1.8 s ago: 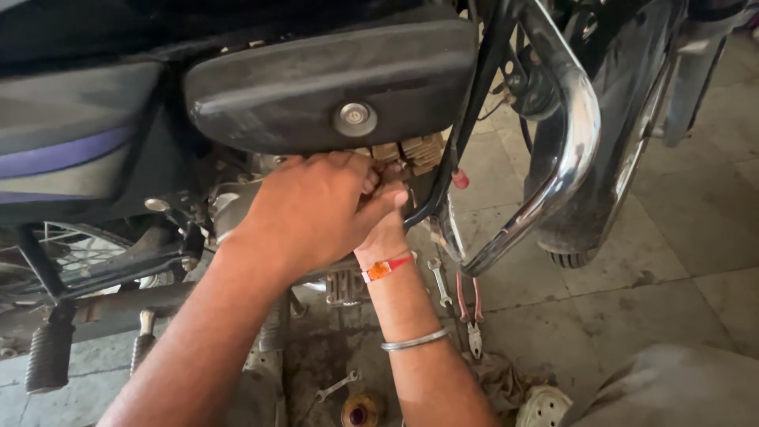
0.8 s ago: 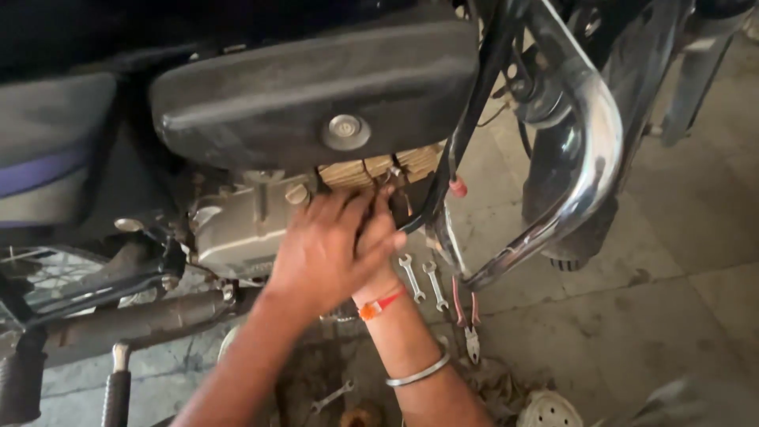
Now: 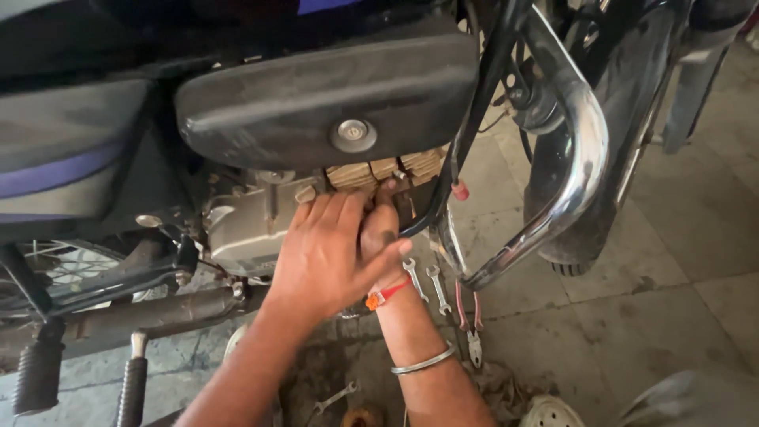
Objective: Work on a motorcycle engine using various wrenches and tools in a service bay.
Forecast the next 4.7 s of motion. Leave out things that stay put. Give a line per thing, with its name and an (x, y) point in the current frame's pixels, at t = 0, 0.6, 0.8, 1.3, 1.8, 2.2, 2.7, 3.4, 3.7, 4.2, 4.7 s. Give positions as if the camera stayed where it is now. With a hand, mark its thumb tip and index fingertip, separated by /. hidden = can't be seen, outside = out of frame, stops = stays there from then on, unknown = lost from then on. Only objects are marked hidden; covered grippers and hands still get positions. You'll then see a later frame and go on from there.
long offset ring wrench: (366, 223) (370, 227) (369, 227) (366, 226) (376, 227) (364, 239) (353, 231) (374, 238) (367, 244) (354, 232) (364, 239)
left hand: (403, 244)/(366, 192) (406, 263)/(368, 202) (400, 229)/(371, 199) (394, 254)/(364, 220) (393, 265)/(371, 218) (338, 299)/(323, 274) (367, 307)/(338, 283) (382, 311)/(354, 285) (376, 317)/(353, 283) (375, 319)/(351, 284) (375, 318)/(362, 289)
right hand: (391, 182)/(355, 180) (394, 177)/(360, 186) (392, 170)/(358, 177) (403, 185)/(358, 185) (400, 181)/(380, 189) (406, 187)/(382, 219) (394, 175)/(371, 206) (402, 182)/(380, 217) (400, 191)/(377, 219) (391, 180)/(371, 205) (383, 200)/(361, 231)

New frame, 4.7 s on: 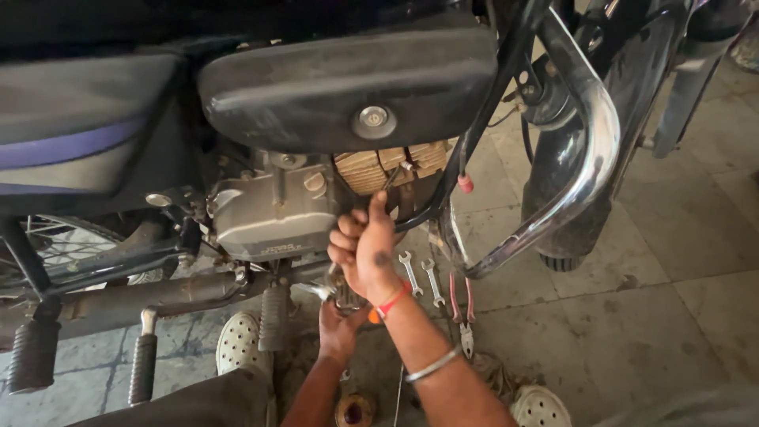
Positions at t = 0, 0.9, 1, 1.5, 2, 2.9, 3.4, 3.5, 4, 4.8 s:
long offset ring wrench: (365, 229) (368, 229) (372, 231) (370, 231) (359, 213) (379, 233) (368, 230) (352, 216) (362, 216) (395, 232)
left hand: (371, 308)/(358, 280) (369, 303)/(352, 280) (367, 307)/(346, 275) (369, 307)/(341, 271) (374, 305)/(351, 274) (379, 303)/(354, 275) (372, 308)/(353, 277) (374, 308)/(359, 281) (377, 304)/(351, 274) (380, 303)/(354, 273)
right hand: (385, 191)/(362, 221) (371, 216)/(356, 251) (371, 220)/(360, 255) (393, 193)/(379, 212) (391, 169)/(383, 182) (396, 185)/(385, 217) (400, 188)/(378, 209) (395, 174)/(379, 193) (390, 163)/(384, 185) (406, 184)/(400, 216)

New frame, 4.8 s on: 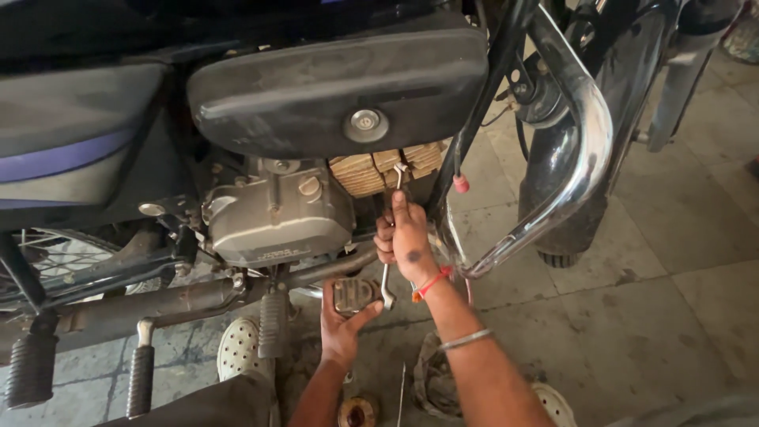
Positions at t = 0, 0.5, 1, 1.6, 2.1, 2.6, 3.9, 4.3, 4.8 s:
long offset ring wrench: (391, 236) (341, 205) (356, 219) (389, 236) (342, 212) (401, 230) (341, 205) (354, 219) (387, 239)
left hand: (378, 307)/(352, 278) (374, 310)/(349, 280) (373, 309)/(349, 280) (375, 308)/(349, 280) (374, 311)/(349, 281) (379, 307)/(351, 277) (352, 313)/(355, 290) stops
right hand: (401, 188)/(396, 220) (383, 169)/(368, 187) (386, 167)/(376, 190) (404, 191)/(391, 220) (388, 166)/(369, 184) (403, 189)/(398, 219) (383, 160)/(375, 179) (388, 168)/(377, 192) (402, 192)/(388, 222)

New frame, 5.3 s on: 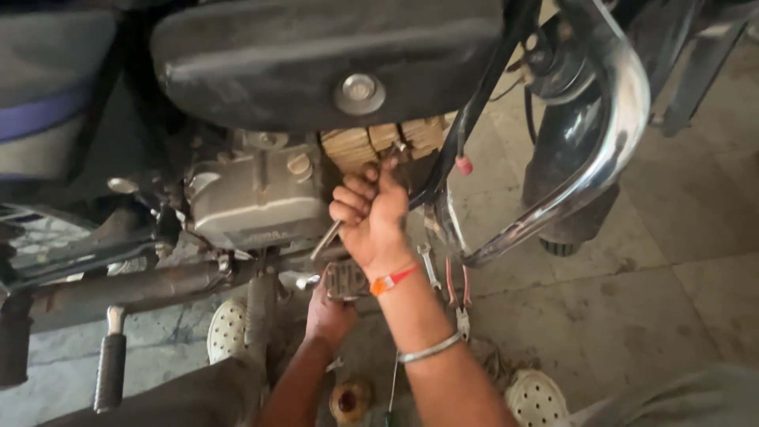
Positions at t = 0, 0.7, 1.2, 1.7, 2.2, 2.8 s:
long offset ring wrench: (347, 213) (352, 214) (345, 212) (374, 222) (338, 211) (361, 225)
right hand: (389, 156)/(372, 179) (394, 165)/(371, 190) (389, 150)/(370, 177) (400, 172)/(381, 201) (391, 159)/(365, 178) (403, 175)/(375, 202)

